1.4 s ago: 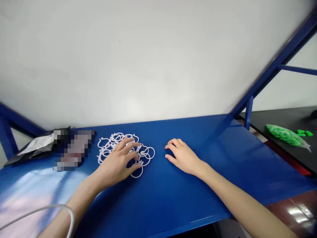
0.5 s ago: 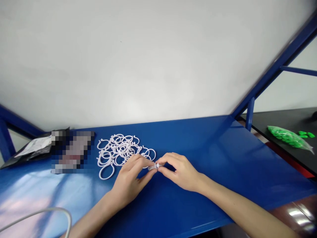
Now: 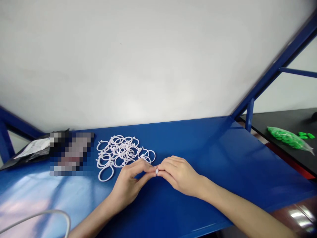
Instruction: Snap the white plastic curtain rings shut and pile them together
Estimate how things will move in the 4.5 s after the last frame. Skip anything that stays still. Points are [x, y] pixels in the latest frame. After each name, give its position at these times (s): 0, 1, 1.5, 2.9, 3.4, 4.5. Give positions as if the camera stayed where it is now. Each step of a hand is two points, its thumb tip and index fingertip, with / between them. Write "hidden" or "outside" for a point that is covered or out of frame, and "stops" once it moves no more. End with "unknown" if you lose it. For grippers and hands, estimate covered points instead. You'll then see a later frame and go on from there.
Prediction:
white plastic curtain ring: [157, 172] [183, 149] [187, 150] stops
white plastic curtain ring: hidden [140, 165] [153, 172] [156, 167] [181, 152] [181, 155]
white plastic curtain ring: hidden hidden hidden hidden [143, 156] [156, 168]
left hand: [156, 173]/[157, 174] [141, 158]/[141, 157] [151, 167]/[150, 169] [154, 168]/[155, 166] [145, 159]/[147, 157] [153, 168]/[156, 168]
right hand: [157, 172]/[158, 174] [178, 144]/[179, 143] [156, 173]/[155, 168] [158, 168]/[157, 169] [176, 145]/[177, 144] [159, 168]/[157, 169]

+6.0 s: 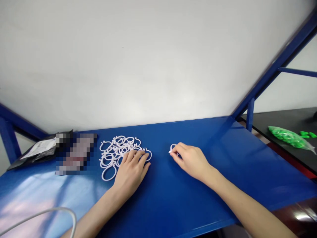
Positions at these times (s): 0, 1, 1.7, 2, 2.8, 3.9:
white plastic curtain ring: [146, 156] [160, 164] [160, 168] [160, 170] [179, 146] [180, 138]
white plastic curtain ring: hidden hidden hidden hidden [138, 155] [159, 169]
left hand: [149, 160]/[150, 155] [154, 168]/[157, 163] [156, 170]/[159, 169] [158, 172]/[160, 171] [145, 155]/[143, 155] [157, 169]/[159, 170]
right hand: [171, 152]/[173, 154] [162, 166]/[161, 172] [162, 170]/[159, 170] [162, 171]/[159, 172] [174, 148]/[176, 150] [161, 169]/[159, 171]

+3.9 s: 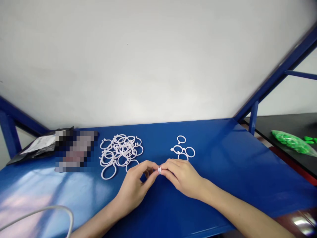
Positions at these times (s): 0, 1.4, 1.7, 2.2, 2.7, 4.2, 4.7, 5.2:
white plastic curtain ring: [159, 170] [179, 147] [179, 147] [179, 147] [179, 147] hidden hidden hidden
white plastic curtain ring: hidden [159, 164] [162, 169] [160, 170] [160, 173] [184, 146] stops
white plastic curtain ring: hidden hidden hidden hidden hidden [159, 169] [160, 171] [162, 177]
left hand: [157, 171]/[159, 171] [154, 173]/[160, 173] [160, 182]/[165, 182] [155, 169]/[157, 168] [158, 173]/[160, 175] [155, 166]/[155, 169] [156, 171]/[160, 171] [159, 179]/[162, 181]
right hand: [162, 170]/[159, 172] [164, 165]/[163, 161] [162, 166]/[162, 172] [160, 170]/[159, 172] [161, 173]/[159, 177] [162, 170]/[160, 169] [160, 173]/[159, 172] [163, 179]/[162, 181]

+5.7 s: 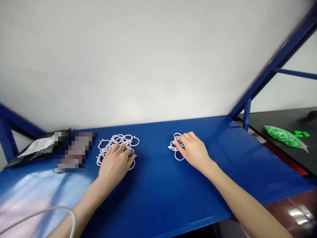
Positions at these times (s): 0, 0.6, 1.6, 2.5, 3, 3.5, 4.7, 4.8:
white plastic curtain ring: hidden [134, 152] [129, 152] [127, 142] [135, 153] [138, 152] [153, 163] [154, 162]
white plastic curtain ring: hidden [142, 161] [131, 162] [129, 153] [116, 196] stops
left hand: [135, 153]/[132, 155] [130, 143]/[129, 155] [132, 146]/[134, 148] [127, 143]/[129, 139] [135, 149]/[137, 146] [136, 148]/[136, 146] [148, 160]/[150, 158] [149, 161]/[150, 161]
right hand: [176, 142]/[177, 142] [163, 159]/[162, 153] [160, 166]/[158, 158] [161, 166]/[154, 153] [161, 167]/[152, 153] [161, 167]/[150, 156] [162, 166]/[158, 168] [162, 167]/[158, 169]

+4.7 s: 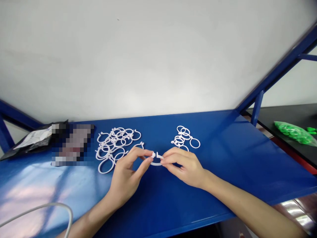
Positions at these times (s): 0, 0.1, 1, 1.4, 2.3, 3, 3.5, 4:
white plastic curtain ring: [156, 159] [156, 159] [161, 165] [161, 165] [175, 136] [172, 133] stops
white plastic curtain ring: [114, 199] [114, 199] [114, 199] [114, 199] [113, 201] [160, 191] [163, 168] [161, 164]
left hand: [150, 156]/[152, 154] [151, 157]/[152, 157] [156, 167]/[160, 166] [156, 166]/[159, 167] [122, 181]/[137, 151] [128, 174]/[139, 148] [151, 161]/[151, 155] [157, 162]/[159, 161]
right hand: [165, 163]/[160, 165] [165, 164]/[161, 166] [162, 167]/[160, 166] [163, 166]/[159, 165] [174, 140]/[173, 140] [164, 160]/[164, 155] [162, 160]/[166, 163] [161, 162]/[161, 163]

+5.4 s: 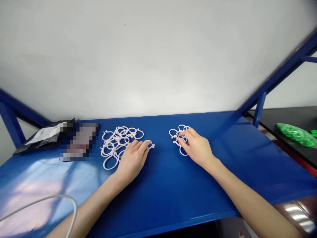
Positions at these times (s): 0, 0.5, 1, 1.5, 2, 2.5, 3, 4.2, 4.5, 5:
white plastic curtain ring: [148, 146] [161, 161] [162, 159] [163, 165] [181, 137] hidden hidden hidden hidden hidden
white plastic curtain ring: hidden hidden hidden hidden [133, 133] [135, 141] [158, 155] [162, 163] [164, 167] [180, 138]
left hand: [147, 148]/[152, 143] [159, 158]/[159, 159] [159, 161]/[161, 159] [161, 167]/[164, 168] [141, 142]/[146, 137] [137, 137]/[139, 138] [156, 151]/[154, 154] [161, 162]/[161, 165] [163, 167]/[164, 170] [134, 139]/[131, 138]
right hand: [178, 137]/[180, 136] [163, 159]/[160, 161] [163, 159]/[160, 160] [163, 166]/[163, 170] [179, 137]/[179, 134] [166, 156]/[163, 150] [163, 157]/[163, 160] [164, 160]/[162, 164] [165, 165]/[164, 171] [177, 140]/[177, 138]

